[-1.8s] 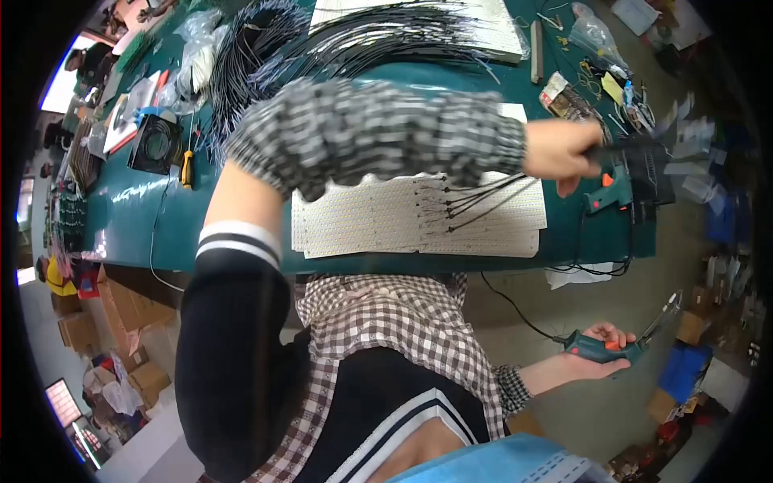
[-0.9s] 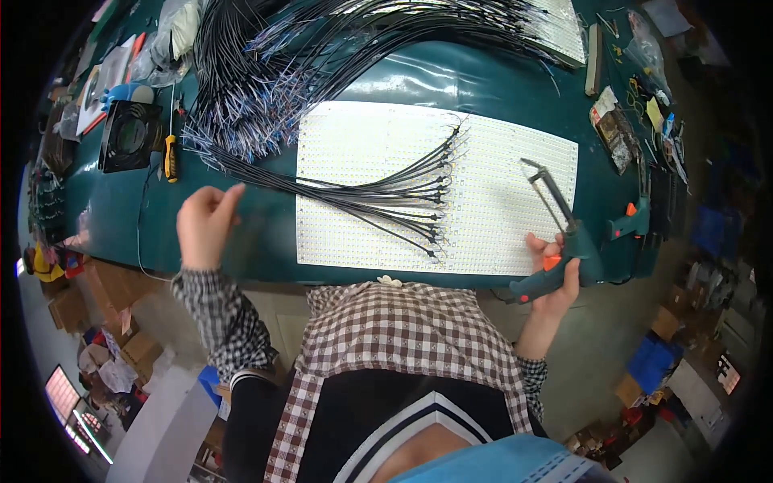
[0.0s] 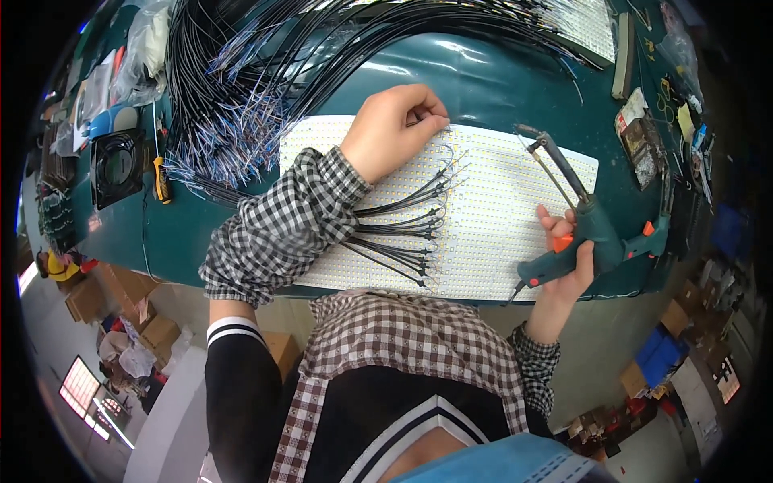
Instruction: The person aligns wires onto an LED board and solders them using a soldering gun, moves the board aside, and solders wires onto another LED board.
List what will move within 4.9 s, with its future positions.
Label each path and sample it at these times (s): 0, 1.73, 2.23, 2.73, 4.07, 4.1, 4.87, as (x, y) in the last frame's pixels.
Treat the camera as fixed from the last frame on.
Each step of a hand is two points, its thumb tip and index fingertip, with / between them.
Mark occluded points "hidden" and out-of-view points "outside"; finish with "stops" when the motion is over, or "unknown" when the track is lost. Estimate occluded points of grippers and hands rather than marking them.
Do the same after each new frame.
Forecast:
green soldering gun: (592, 232) (557, 234) (560, 238) (572, 243) (578, 256) (578, 256) (560, 254)
small bundle of black wires: (368, 217) (393, 240) (399, 251) (406, 264) (387, 238) stops
left hand: (439, 122)/(437, 114) (459, 136)/(452, 132) unknown
right hand: (591, 245)/(568, 209) (531, 249)/(531, 240) (534, 252)/(533, 243) (552, 255)/(552, 228) (564, 268)/(560, 238) (564, 268)/(559, 238) (535, 269)/(534, 254)

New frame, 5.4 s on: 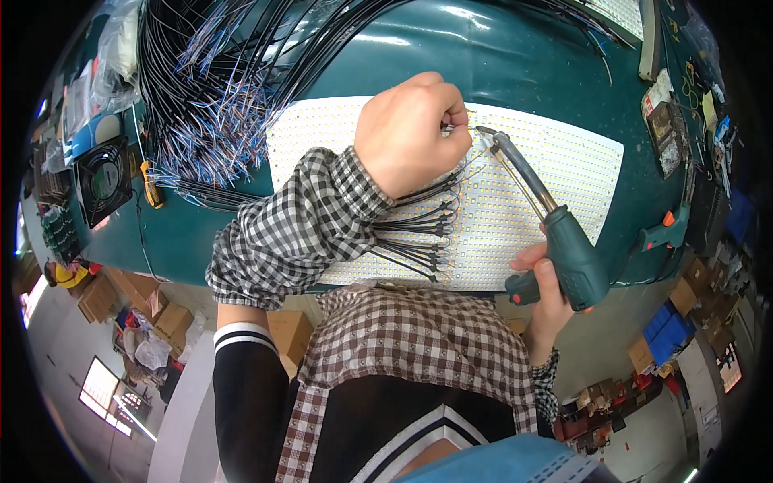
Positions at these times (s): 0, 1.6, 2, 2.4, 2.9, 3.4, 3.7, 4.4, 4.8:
green soldering gun: (569, 243) (566, 243) (571, 248) (578, 254) (589, 262) (581, 262) (570, 262) stops
small bundle of black wires: (386, 226) (386, 226) (387, 226) (391, 243) (382, 247) (383, 242) stops
left hand: (459, 126)/(452, 124) (456, 126)/(450, 121) (456, 126)/(450, 121) (458, 132)/(452, 119) (444, 147)/(443, 137) (461, 145)/(455, 139) stops
right hand: (537, 259)/(540, 243) (531, 260)/(537, 247) (535, 264)/(539, 250) (548, 270)/(551, 242) (568, 276)/(568, 238) (558, 279)/(560, 238) (538, 279)/(537, 261) (528, 273)/(530, 260) (533, 275)/(534, 261)

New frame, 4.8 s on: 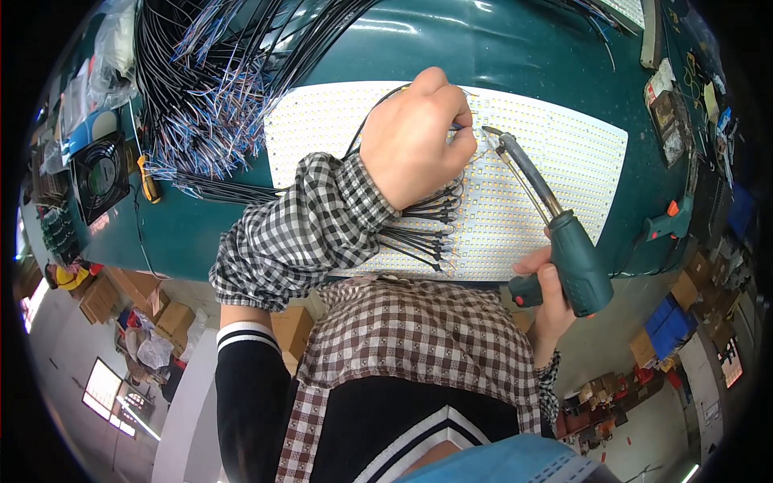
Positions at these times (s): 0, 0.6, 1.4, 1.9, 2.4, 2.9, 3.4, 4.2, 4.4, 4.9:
green soldering gun: (574, 248) (593, 259) (580, 264) (568, 264) (561, 261) (568, 265) (582, 269) (573, 276) (568, 276) (560, 273)
small bundle of black wires: (389, 229) (329, 173) (338, 165) (339, 166) (340, 167) (340, 168) (318, 183) stops
left hand: (460, 130)/(456, 121) (455, 151)/(454, 143) (460, 144)/(455, 137) (456, 145)/(453, 141) (456, 147)/(454, 142) (458, 149)/(454, 141) (440, 172)/(442, 164) (458, 162)/(454, 154) stops
right hand: (541, 264)/(541, 249) (573, 272)/(572, 233) (560, 282)/(560, 242) (534, 280)/(534, 264) (528, 276)/(529, 267) (535, 280)/(535, 266) (561, 282)/(561, 247) (549, 291)/(553, 255) (541, 290)/(541, 263) (525, 289)/(526, 273)

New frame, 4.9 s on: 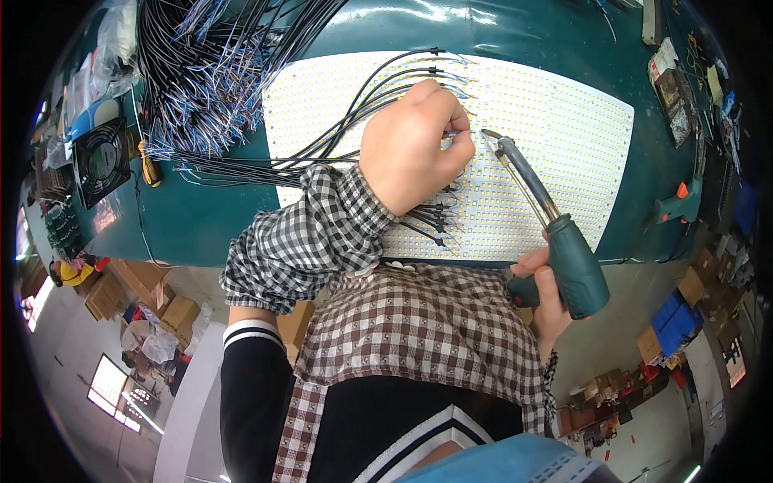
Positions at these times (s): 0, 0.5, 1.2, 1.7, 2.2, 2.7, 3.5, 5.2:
green soldering gun: (571, 251) (564, 250) (579, 253) (579, 255) (602, 238) (593, 254) (595, 260) (563, 262)
small bundle of black wires: (320, 151) (320, 151) (317, 157) (304, 174) (297, 165) (308, 160) (310, 161) (315, 159)
left hand: (458, 132)/(455, 127) (459, 131)/(453, 126) (464, 162)/(455, 137) (437, 177)/(434, 171) (450, 158)/(447, 148) (454, 149)/(447, 142) (453, 150)/(447, 138) (459, 150)/(457, 146)
right hand: (535, 268)/(536, 252) (529, 264)/(532, 253) (549, 266)/(549, 242) (552, 269)/(542, 253) (575, 252)/(556, 239) (575, 272)/(570, 238) (576, 278)/(577, 238) (531, 281)/(531, 261)

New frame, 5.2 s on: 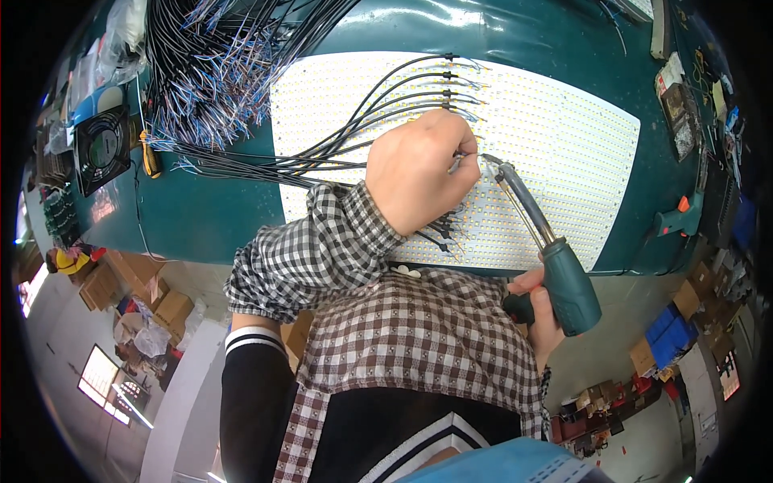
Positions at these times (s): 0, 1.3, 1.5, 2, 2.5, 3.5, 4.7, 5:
green soldering gun: (564, 270) (582, 288) (582, 286) (583, 288) (583, 288) (569, 293) (560, 285) (558, 284)
left hand: (466, 155)/(464, 151) (457, 191)/(454, 173) (454, 185)/(456, 171) (454, 172)/(456, 159) (462, 173)/(460, 164) stops
right hand: (532, 288)/(532, 269) (564, 302)/(563, 259) (563, 300)/(563, 260) (564, 301)/(566, 262) (565, 302)/(566, 262) (546, 308)/(545, 276) (525, 299)/(525, 284) (524, 298)/(524, 285)

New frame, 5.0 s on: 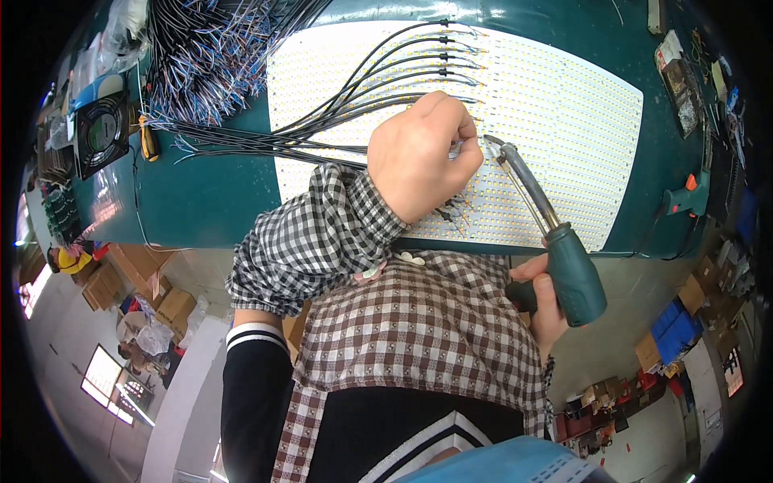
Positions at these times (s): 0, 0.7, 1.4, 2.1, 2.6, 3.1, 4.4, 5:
green soldering gun: (570, 260) (573, 260) (619, 221) (617, 227) (626, 227) (628, 219) (633, 250) (591, 275)
small bundle of black wires: (320, 124) (309, 128) (296, 132) (307, 139) (298, 140) (320, 130) stops
right hand: (535, 275)/(534, 261) (536, 274)/(536, 259) (622, 247)/(596, 198) (617, 251)/(593, 205) (627, 247)/(603, 205) (632, 237)/(604, 199) (633, 280)/(617, 229) (572, 294)/(572, 248)

